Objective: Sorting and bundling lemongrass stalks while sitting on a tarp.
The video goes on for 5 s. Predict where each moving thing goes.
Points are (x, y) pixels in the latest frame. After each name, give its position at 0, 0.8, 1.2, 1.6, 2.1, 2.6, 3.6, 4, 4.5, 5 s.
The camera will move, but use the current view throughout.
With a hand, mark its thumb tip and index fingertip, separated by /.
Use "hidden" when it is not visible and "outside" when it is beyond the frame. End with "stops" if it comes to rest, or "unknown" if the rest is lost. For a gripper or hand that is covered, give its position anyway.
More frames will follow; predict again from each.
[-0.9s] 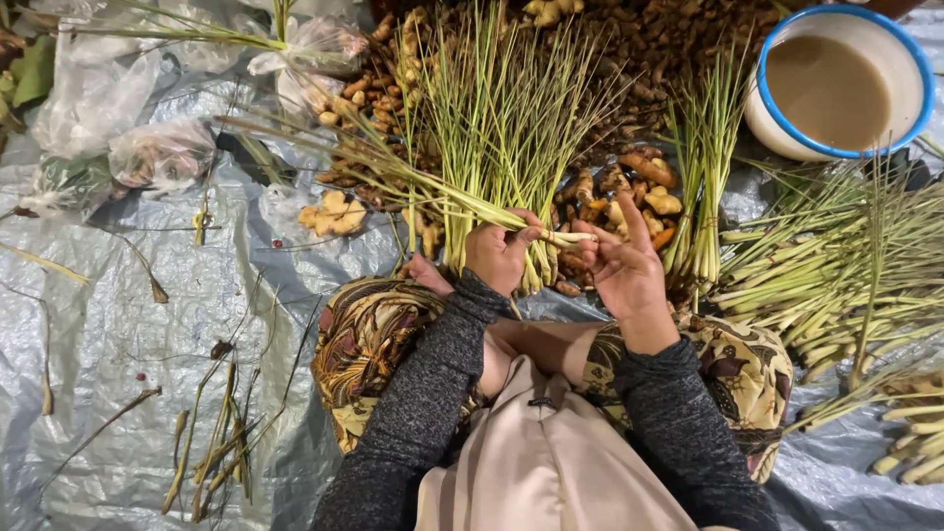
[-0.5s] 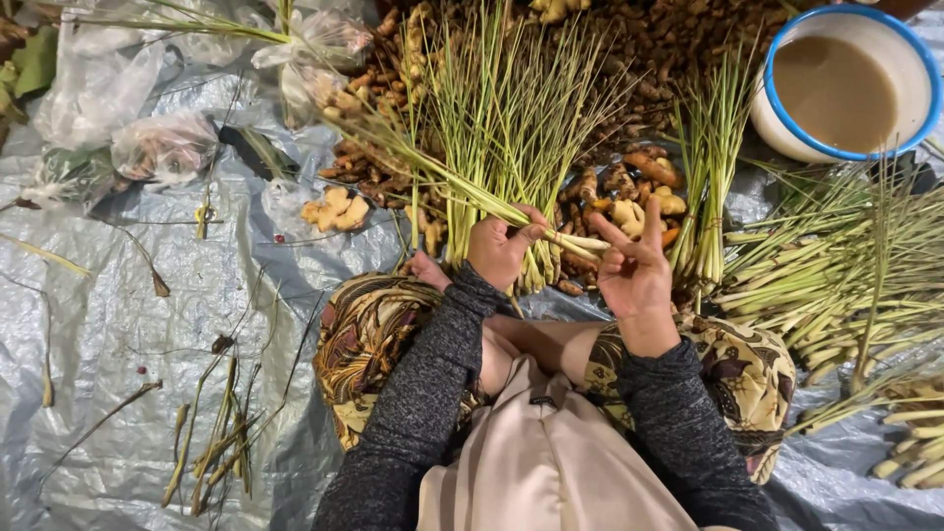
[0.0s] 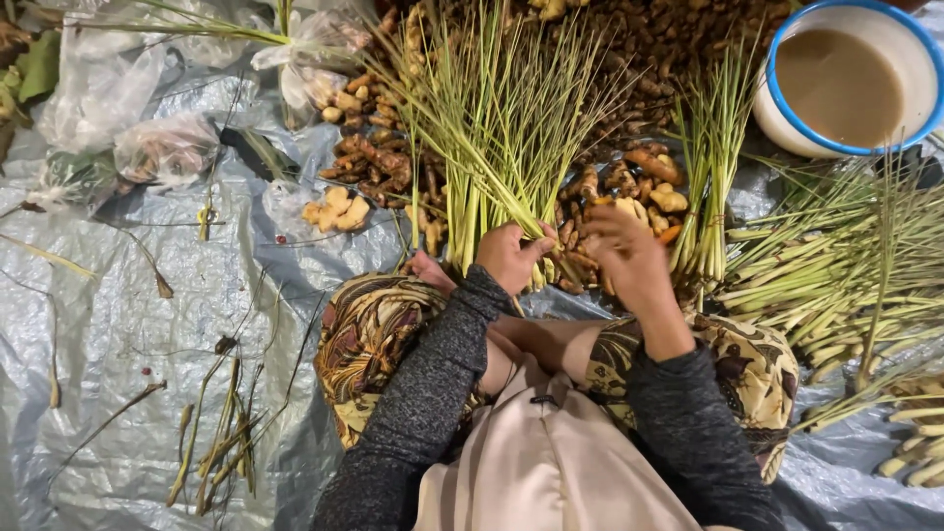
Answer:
tied lemongrass bundle: (476, 171) (515, 150) (511, 153) (693, 128) (714, 177) (723, 182) stops
small bunch of lemongrass stalks: hidden hidden hidden hidden hidden hidden (548, 187) (624, 167) (535, 171) (489, 173)
left hand: (544, 247)/(540, 241) (564, 243)/(543, 247) (557, 237)/(546, 248) (532, 227)/(535, 216) (529, 228)/(536, 217) (528, 226)/(538, 217) (515, 211)/(522, 203) (543, 235)/(546, 232) (539, 217)/(555, 186) (534, 226)/(530, 215)
right hand: (585, 246)/(588, 213) (544, 273)/(541, 262) (548, 265)/(539, 270) (680, 229)/(695, 226) (719, 234)/(718, 229) (716, 224)/(718, 228) (552, 231)/(559, 229) (611, 222)/(604, 217) (562, 267)/(552, 269) (630, 232)/(560, 227)

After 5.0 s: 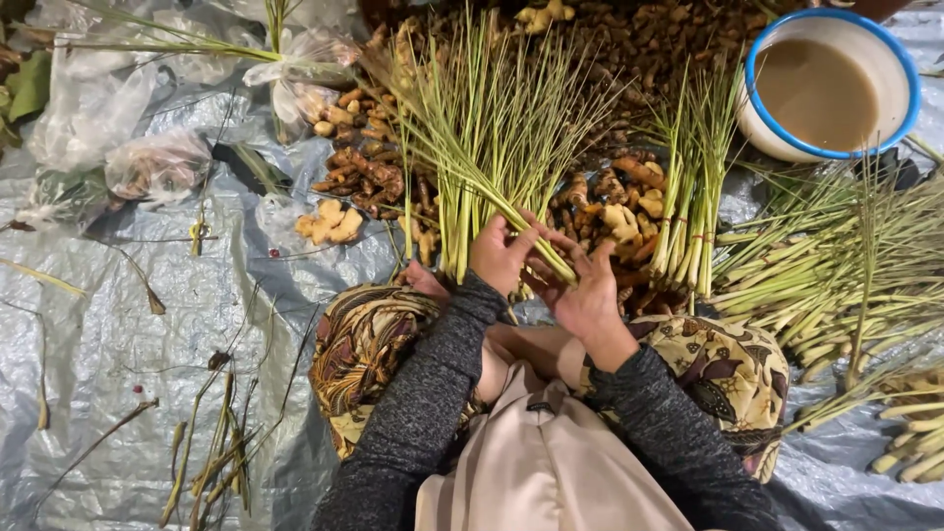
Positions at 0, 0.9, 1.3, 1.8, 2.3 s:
small bunch of lemongrass stalks: (479, 183) (476, 178) (425, 182) (452, 186) (469, 185)
left hand: (525, 234)/(521, 223) (531, 228)/(534, 221) (485, 214)/(492, 210) (486, 219)/(486, 219) (489, 228)/(489, 229)
right hand: (619, 238)/(550, 234) (549, 247)/(546, 263) (569, 238)/(572, 245) (540, 267)/(556, 239) (555, 241)/(559, 246)

